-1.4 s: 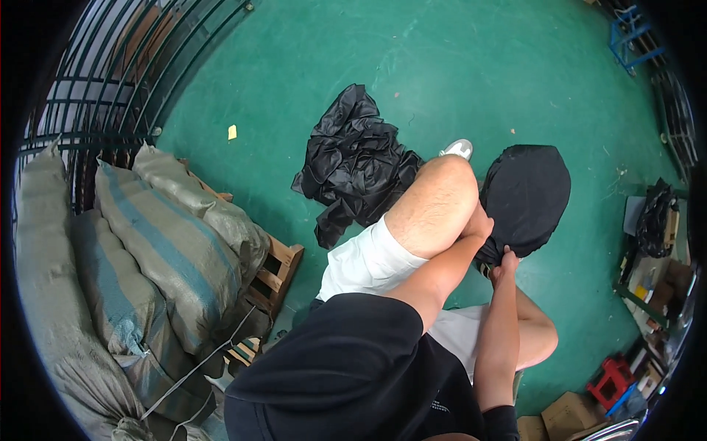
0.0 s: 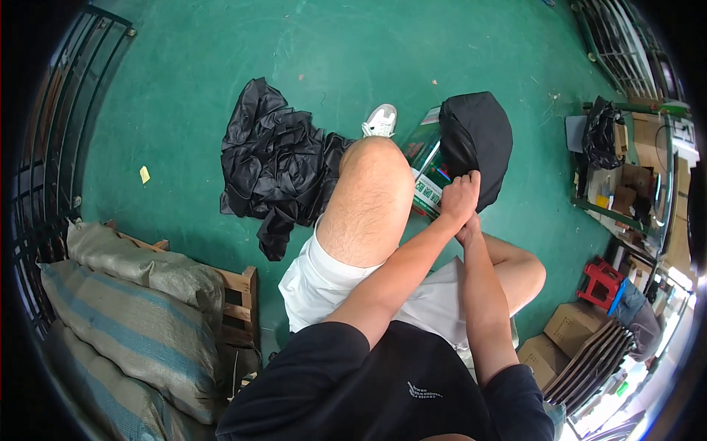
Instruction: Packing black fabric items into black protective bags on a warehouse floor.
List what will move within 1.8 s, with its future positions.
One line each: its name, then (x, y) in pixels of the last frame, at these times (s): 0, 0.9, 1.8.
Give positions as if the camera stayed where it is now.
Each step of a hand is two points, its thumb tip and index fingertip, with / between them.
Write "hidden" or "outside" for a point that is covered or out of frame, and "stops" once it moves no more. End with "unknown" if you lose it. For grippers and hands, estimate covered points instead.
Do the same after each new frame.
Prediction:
black oval fabric cover: (477, 147) (447, 152) (457, 154)
left hand: (470, 187)/(471, 177) (501, 268)/(501, 259) (291, 192)/(280, 190)
right hand: (463, 201)/(453, 195) (452, 206)/(465, 210) (458, 205)/(452, 206)

